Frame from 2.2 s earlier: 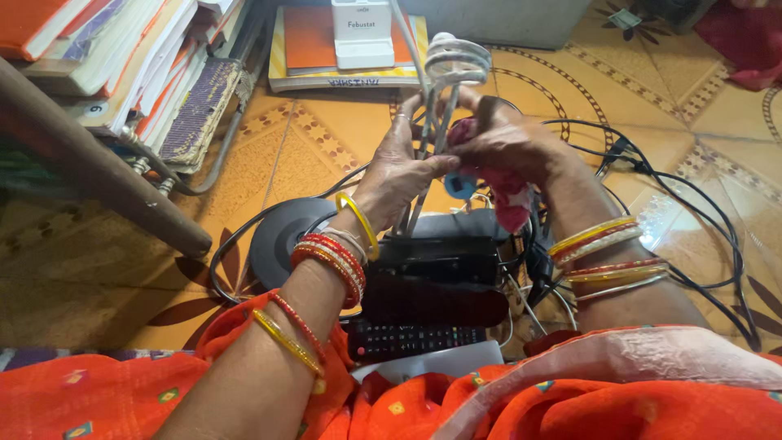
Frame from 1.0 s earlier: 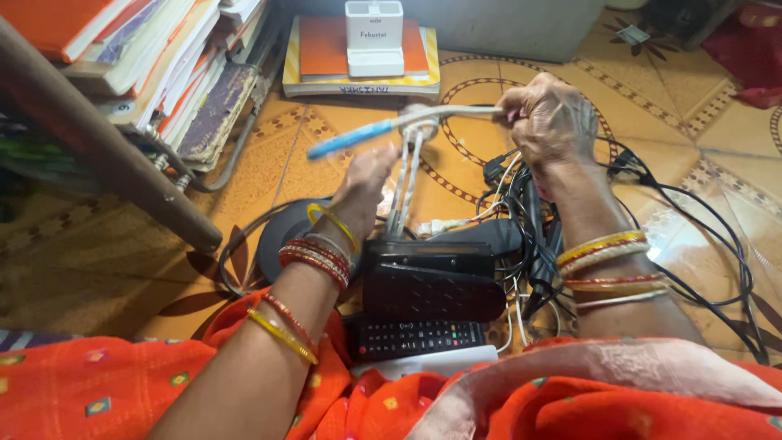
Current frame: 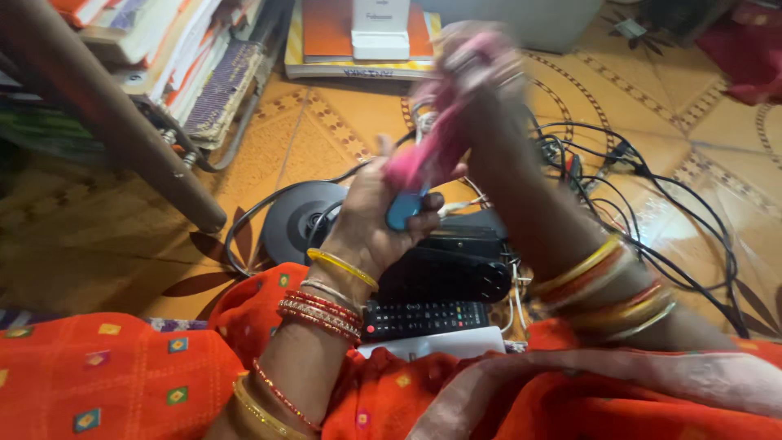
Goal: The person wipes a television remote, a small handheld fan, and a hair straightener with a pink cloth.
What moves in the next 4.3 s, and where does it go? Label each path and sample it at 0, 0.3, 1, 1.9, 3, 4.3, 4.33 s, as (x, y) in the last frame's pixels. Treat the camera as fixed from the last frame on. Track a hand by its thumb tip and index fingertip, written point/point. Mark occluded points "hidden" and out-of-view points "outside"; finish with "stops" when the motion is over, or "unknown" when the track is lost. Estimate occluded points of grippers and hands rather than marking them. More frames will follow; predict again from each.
pink cloth: (437, 128) (394, 161) (386, 140) (428, 129) (406, 120) (408, 127) (423, 122)
blue flexible USB lamp: (404, 205) (398, 212) (406, 209) (425, 193) (408, 189) stops
white cable with round blue adapter: (476, 136) (460, 122) (468, 124) hidden (475, 120) (481, 132) (480, 133)
left hand: (387, 135)/(431, 138) (348, 142)/(414, 136) (340, 141)/(426, 134) (343, 137)/(446, 130) (344, 135)/(432, 125) (377, 158)/(376, 143) (380, 160)/(378, 146)
right hand: (470, 76)/(455, 65) (388, 147)/(381, 140) (383, 142)/(377, 121) (427, 117)/(414, 93) (399, 127)/(394, 102) (403, 126)/(394, 109) (416, 123)/(407, 109)

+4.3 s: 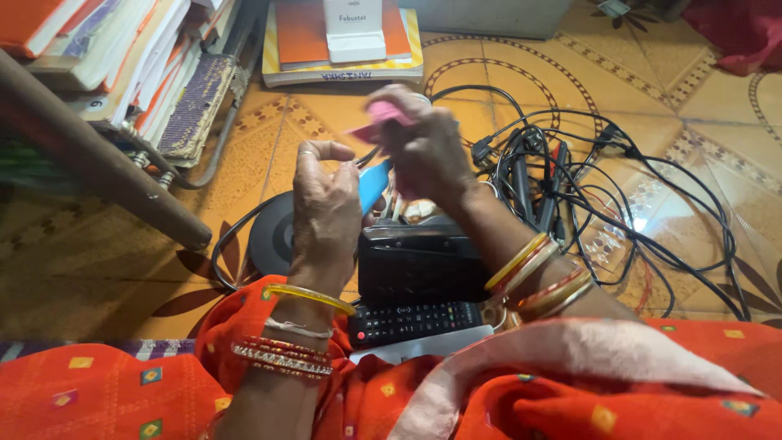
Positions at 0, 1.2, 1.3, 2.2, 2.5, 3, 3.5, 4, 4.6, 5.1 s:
pink cloth: (384, 120) (384, 141) (425, 115) outside (361, 53) (373, 61) (382, 55) (383, 60) (387, 62) (380, 68)
blue flexible USB lamp: (371, 186) (263, 120) (232, 104) (405, 72) (351, 11) (362, 25) (368, 24) (371, 29) (371, 33) (362, 44)
white cable with round blue adapter: (445, 127) hidden hidden hidden (412, 209) (410, 216) stops
left hand: (345, 161)/(341, 147) (315, 108)/(351, 95) (287, 100)/(333, 91) (415, 140)/(428, 130) (388, 133)/(401, 116) (406, 146)/(413, 146) (406, 148)/(421, 141) (408, 151)/(425, 146) (405, 157)/(416, 158) (406, 161)/(425, 151)
right hand: (376, 120)/(366, 107) (394, 117)/(374, 103) (436, 79)/(416, 74) outside (331, 77)/outside (333, 84)/(354, 47) (355, 72)/(376, 43) (344, 80)/(366, 50) (344, 90)/(362, 60) (344, 100)/(362, 69)

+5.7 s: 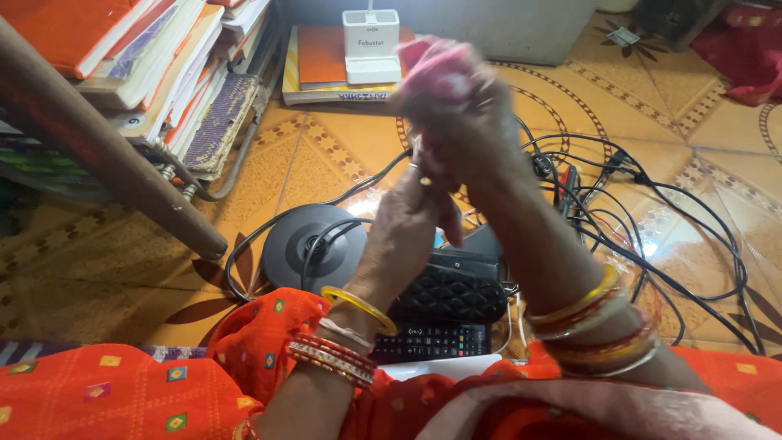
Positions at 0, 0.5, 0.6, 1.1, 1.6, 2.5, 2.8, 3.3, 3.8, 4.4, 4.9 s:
pink cloth: (437, 71) (427, 80) (464, 46) (380, 123) (393, 198) (466, 99) (440, 155) (427, 163) (431, 198) (532, 99) (437, 186)
blue flexible USB lamp: (422, 122) (409, 63) (450, 159) (312, 77) (266, 113) (367, 78) (326, 43) (325, 92) (395, 171) (401, 155) (406, 141)
white cable with round blue adapter: (433, 235) (435, 235) hidden hidden hidden (422, 198) (397, 180) (384, 169) (365, 162) (412, 127) (387, 179)
left hand: (435, 192)/(450, 175) (427, 170)/(451, 171) (453, 192)/(463, 194) (347, 132)/(356, 113) (308, 131)/(318, 123) (420, 163)/(423, 149) (369, 138)/(396, 157) (347, 134)/(388, 155) (324, 136)/(379, 147) (320, 145)/(389, 143) (371, 151)/(422, 133)
right hand: (393, 96)/(410, 87) (382, 102)/(398, 81) (420, 72)/(437, 64) (371, 143)/(352, 105) (390, 210)/(388, 193) (469, 76)/(446, 71) (434, 165)/(414, 155) (408, 169)/(404, 179) (424, 220)/(424, 223) (525, 85)/(528, 83) (439, 179)/(446, 177)

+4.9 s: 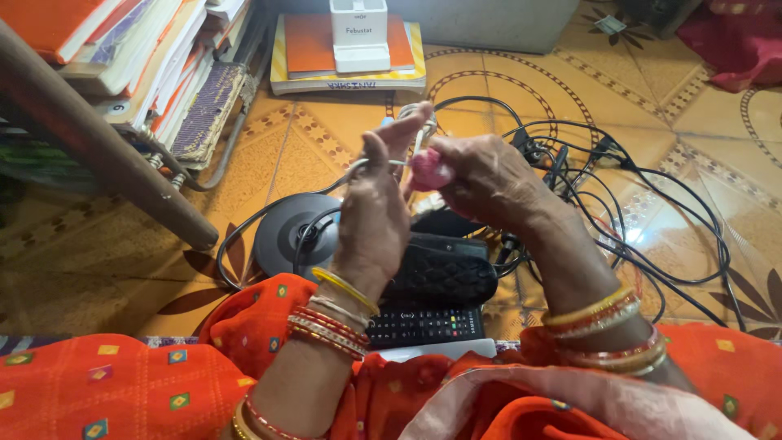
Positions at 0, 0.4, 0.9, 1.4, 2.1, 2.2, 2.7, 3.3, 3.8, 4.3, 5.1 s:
pink cloth: (429, 170) (409, 175) (425, 163) (445, 151) (464, 167) (466, 168) (446, 157) (455, 140) (468, 144) (473, 137) (450, 154)
white cable with round blue adapter: (379, 163) (387, 165) (328, 150) (293, 137) (300, 106) (300, 113) (350, 149) (320, 126) (339, 165) (343, 164) (342, 117)
left hand: (361, 133)/(413, 115) (318, 140)/(356, 134) (354, 117)/(392, 114) (331, 119)/(375, 126) (381, 130)/(420, 153) (355, 122)/(388, 142) (432, 143)/(451, 121) (400, 134)/(440, 135) (418, 127)/(457, 128) (402, 129)/(445, 127) (377, 125)/(410, 138)
right hand: (431, 163)/(438, 161) (398, 165)/(405, 164) (421, 156)/(426, 158) (441, 151)/(448, 149) (442, 172)/(443, 177) (462, 162)/(463, 168) (451, 172)/(452, 179) (448, 130)/(454, 146) (451, 124)/(457, 134) (456, 142)/(465, 146) (428, 177)/(445, 157)

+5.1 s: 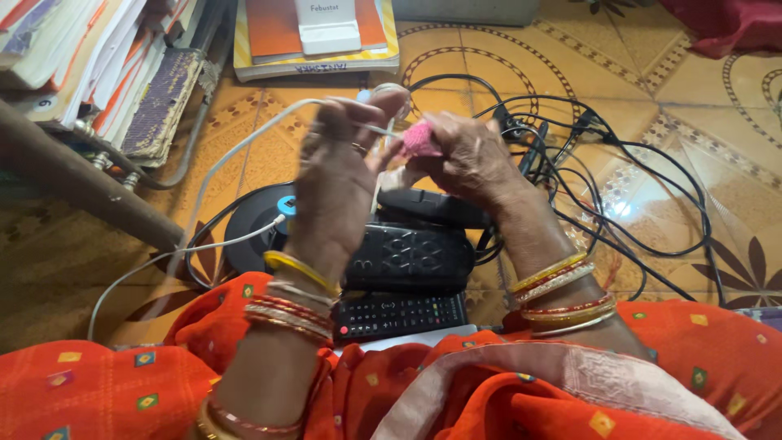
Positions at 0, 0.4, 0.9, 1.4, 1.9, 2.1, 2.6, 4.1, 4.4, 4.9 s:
pink cloth: (420, 139) (476, 83) (444, 108) (477, 95) (507, 116) (439, 83) (467, 117) (436, 152) (460, 126) (421, 143)
white cable with round blue adapter: (299, 104) (295, 112) (312, 140) (323, 159) (287, 123) (300, 128) (285, 126) (250, 107) (286, 98) (309, 132)
left hand: (333, 110)/(371, 123) (296, 110)/(332, 105) (377, 124)/(404, 126) (390, 130)/(418, 137) (301, 109)/(329, 98) (313, 112)/(347, 100) (291, 106)/(325, 92) (246, 96)/(279, 96) (294, 92)/(323, 81) (328, 111)/(360, 103)
right hand: (399, 164)/(416, 143) (454, 87)/(458, 72) (435, 114)/(434, 99) (450, 99)/(455, 81) (511, 101)/(520, 78) (446, 98)/(426, 67) (433, 108)/(439, 114) (408, 157)/(416, 155) (446, 118)/(443, 117) (416, 142)/(420, 132)

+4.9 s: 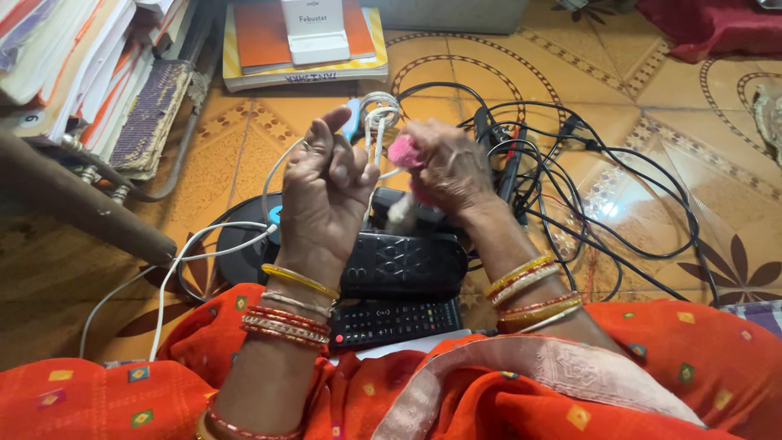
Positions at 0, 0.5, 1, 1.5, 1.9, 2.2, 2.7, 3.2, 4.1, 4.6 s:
pink cloth: (407, 154) (517, 74) (357, 142) (448, 111) (421, 143) (577, 46) (426, 89) (386, 131) (411, 101) (430, 113)
white cable with round blue adapter: (296, 145) (358, 145) (323, 185) (337, 162) (228, 123) (309, 149) (333, 127) (319, 150) (375, 220) (379, 142)
left hand: (313, 125)/(344, 116) (357, 154)/(373, 143) (385, 199)/(390, 175) (371, 148)/(398, 162) (245, 96)/(281, 83) (326, 146)/(354, 109) (363, 156)/(380, 124) (302, 115)/(346, 97) (381, 161)/(401, 175) (387, 154)/(390, 155)
right hand: (402, 153)/(405, 143) (504, 60)/(486, 66) (350, 185)/(330, 129) (440, 99)/(440, 65) (403, 156)/(398, 150) (557, 16)/(560, 26) (407, 78)/(394, 59) (350, 130)/(344, 113) (377, 114)/(390, 79) (427, 79)/(423, 95)

